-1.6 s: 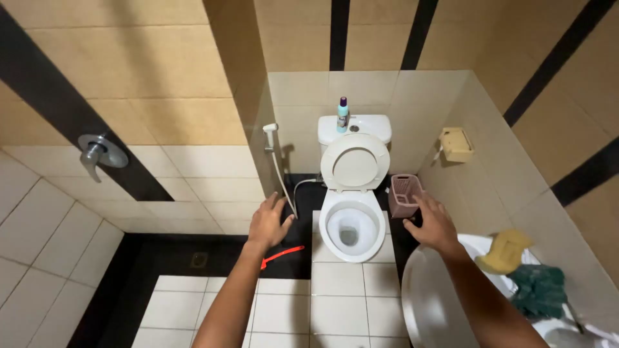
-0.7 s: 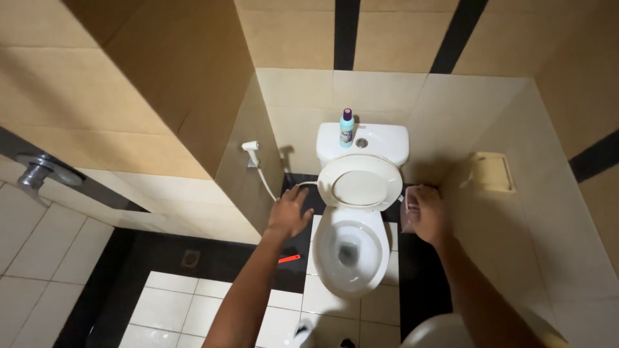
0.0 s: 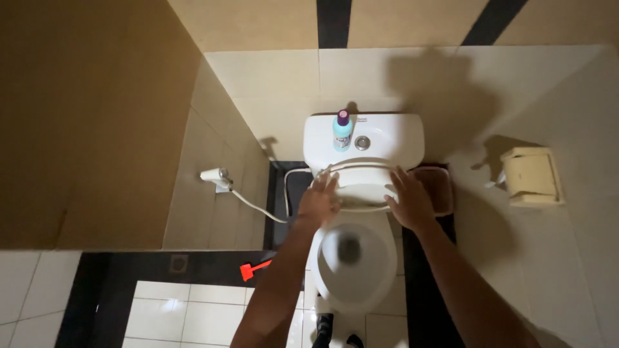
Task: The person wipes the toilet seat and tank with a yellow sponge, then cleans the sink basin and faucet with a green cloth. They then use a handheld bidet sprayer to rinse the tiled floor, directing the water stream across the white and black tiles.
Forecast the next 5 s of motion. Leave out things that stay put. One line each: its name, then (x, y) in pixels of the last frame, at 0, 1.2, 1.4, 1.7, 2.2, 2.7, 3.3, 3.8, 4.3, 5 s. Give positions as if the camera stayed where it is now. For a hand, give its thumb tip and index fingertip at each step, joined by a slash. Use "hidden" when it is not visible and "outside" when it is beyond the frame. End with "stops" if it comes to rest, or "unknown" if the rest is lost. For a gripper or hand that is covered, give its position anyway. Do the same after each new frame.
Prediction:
white toilet lid and seat: (362, 187) (359, 185) (359, 196) (360, 214) (360, 211) (365, 208) (402, 243) stops
left hand: (339, 202)/(335, 174) (339, 189)/(339, 184) (341, 211)/(340, 203) (338, 243)/(343, 221) (341, 252)/(347, 227) (344, 256)/(356, 236) (343, 259)/(354, 236) (344, 261)/(346, 235) (379, 302)/(385, 270) outside
right hand: (386, 197)/(392, 172) (373, 189)/(372, 177) (373, 213)/(372, 199) (373, 247)/(370, 228) (367, 256)/(369, 239) (365, 263)/(369, 246) (359, 265)/(367, 249) (368, 270)/(381, 252) (438, 342)/(473, 322) outside

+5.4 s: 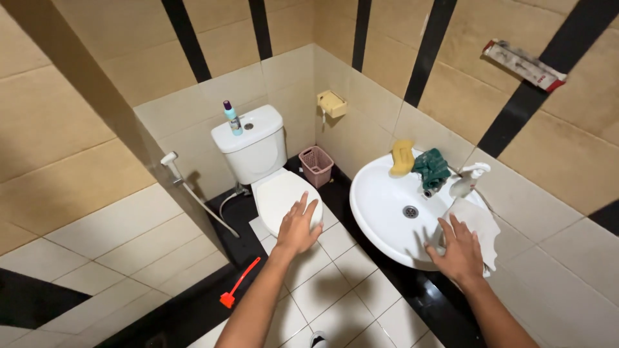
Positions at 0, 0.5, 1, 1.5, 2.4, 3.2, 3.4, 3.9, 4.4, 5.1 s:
yellow sponge: (401, 157) (401, 157) (401, 157) (401, 157) (401, 157) (401, 157) (401, 157) (421, 161) (416, 147) (342, 139)
left hand: (320, 226)/(315, 200) (311, 213)/(308, 190) (309, 197)/(308, 176) (339, 191)/(339, 171) (399, 162)/(398, 145) (389, 165)/(391, 149) (396, 164)/(399, 151) (407, 171)/(417, 156) (405, 158)/(411, 141) (341, 146)/(342, 125)
right hand: (427, 247)/(441, 218) (428, 237)/(444, 209) (428, 223)/(447, 201) (448, 230)/(469, 211) (477, 194)/(495, 176) (417, 174)/(432, 156) (413, 172)/(428, 152) (419, 169)/(425, 156) (417, 156)/(420, 139) (347, 138)/(337, 132)

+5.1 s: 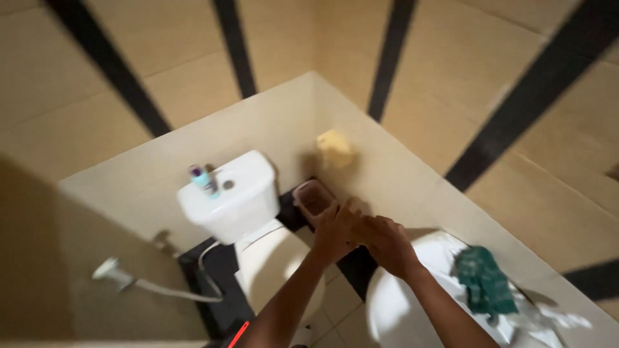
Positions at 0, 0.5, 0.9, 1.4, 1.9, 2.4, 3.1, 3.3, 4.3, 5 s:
yellow sponge: (358, 228) (264, 224) (216, 214) (202, 188) (191, 183) (192, 182) (212, 175) (246, 145) stops
left hand: (357, 244)/(360, 213) (259, 244)/(248, 215) (209, 232)/(192, 209) (202, 208)/(184, 191) (206, 195)/(182, 183) (208, 199)/(188, 184) (219, 199)/(202, 178) (221, 199)/(205, 178) (272, 181)/(266, 158) (353, 208)/(354, 178)
right hand: (368, 242)/(353, 233) (273, 232)/(260, 221) (229, 217)/(217, 203) (215, 185)/(199, 172) (204, 177)/(189, 166) (202, 174)/(189, 164) (220, 178)/(215, 162) (229, 182)/(221, 162) (294, 171)/(297, 145) (380, 221)/(392, 193)

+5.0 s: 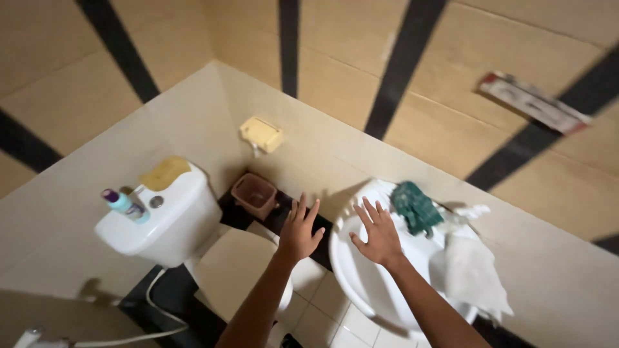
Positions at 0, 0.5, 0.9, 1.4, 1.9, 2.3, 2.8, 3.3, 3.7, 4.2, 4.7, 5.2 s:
clear spray bottle with white trigger: (460, 217) (460, 217) (460, 217) (460, 217) (460, 217) (460, 217) (460, 217) (460, 217) (497, 243) (506, 246) (515, 250) (515, 262)
left hand: (323, 230)/(317, 200) (396, 264)/(398, 234) (436, 291)/(444, 265) (467, 329)/(488, 310) (474, 317)/(498, 303) (489, 322)/(499, 298) (482, 319)/(497, 298) (496, 283)/(503, 263) (503, 243)/(504, 229) (500, 239)/(503, 233) (506, 245)/(510, 233) (499, 260)/(504, 247)
right hand: (353, 235)/(357, 206) (436, 287)/(450, 259) (473, 319)/(496, 293) (484, 341)/(512, 320) (496, 337)/(513, 315) (495, 331)/(512, 311) (497, 323)/(512, 304) (488, 287)/(518, 272) (491, 253)/(514, 239) (504, 243)/(509, 234) (516, 246)/(521, 241) (509, 259)/(514, 252)

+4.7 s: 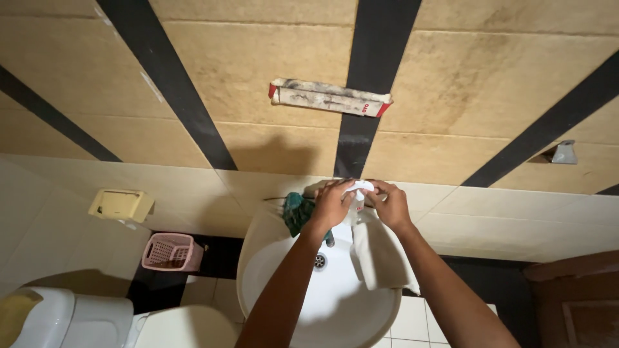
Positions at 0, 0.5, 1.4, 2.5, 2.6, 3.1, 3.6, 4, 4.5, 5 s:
clear spray bottle with white trigger: (358, 198) (358, 212) (370, 235) (374, 302) (374, 302) (374, 302) (374, 302) hidden hidden hidden
left hand: (353, 195)/(355, 181) (353, 213)/(353, 197) (352, 230)/(354, 203) (311, 267)/(303, 233) (304, 272)/(295, 239) (239, 311)/(216, 279) outside outside outside outside
right hand: (363, 192)/(368, 184) (362, 207)/(367, 198) (377, 227)/(388, 200) (382, 266)/(392, 226) (379, 272)/(388, 231) (313, 293)/(317, 251) (209, 328)/(196, 287) outside outside outside

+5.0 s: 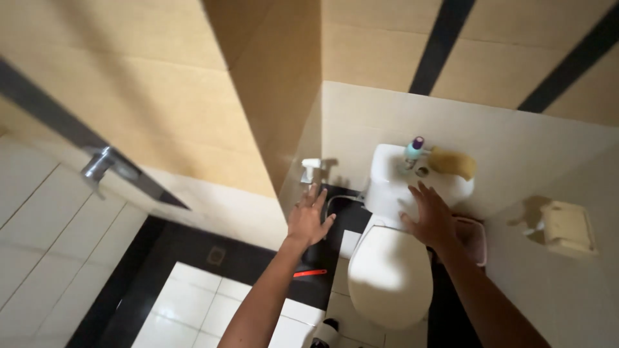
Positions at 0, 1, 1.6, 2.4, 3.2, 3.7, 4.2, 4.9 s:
white handheld bidet sprayer: (310, 167) (310, 167) (310, 167) (329, 156) (335, 179) (305, 206) (246, 237) (228, 259)
left hand: (333, 216)/(323, 189) (328, 226)/(313, 198) (341, 189)/(326, 164) (342, 174)/(326, 150) (329, 182)/(329, 171) (305, 212)/(296, 205) (233, 251)/(225, 251) (200, 283)/(188, 277)
right hand: (402, 215)/(411, 187) (347, 200)/(352, 174) (338, 167)/(342, 144) (334, 154)/(330, 143) (337, 178)/(330, 169) (313, 221)/(310, 197) (243, 257)/(241, 243) (218, 285)/(212, 262)

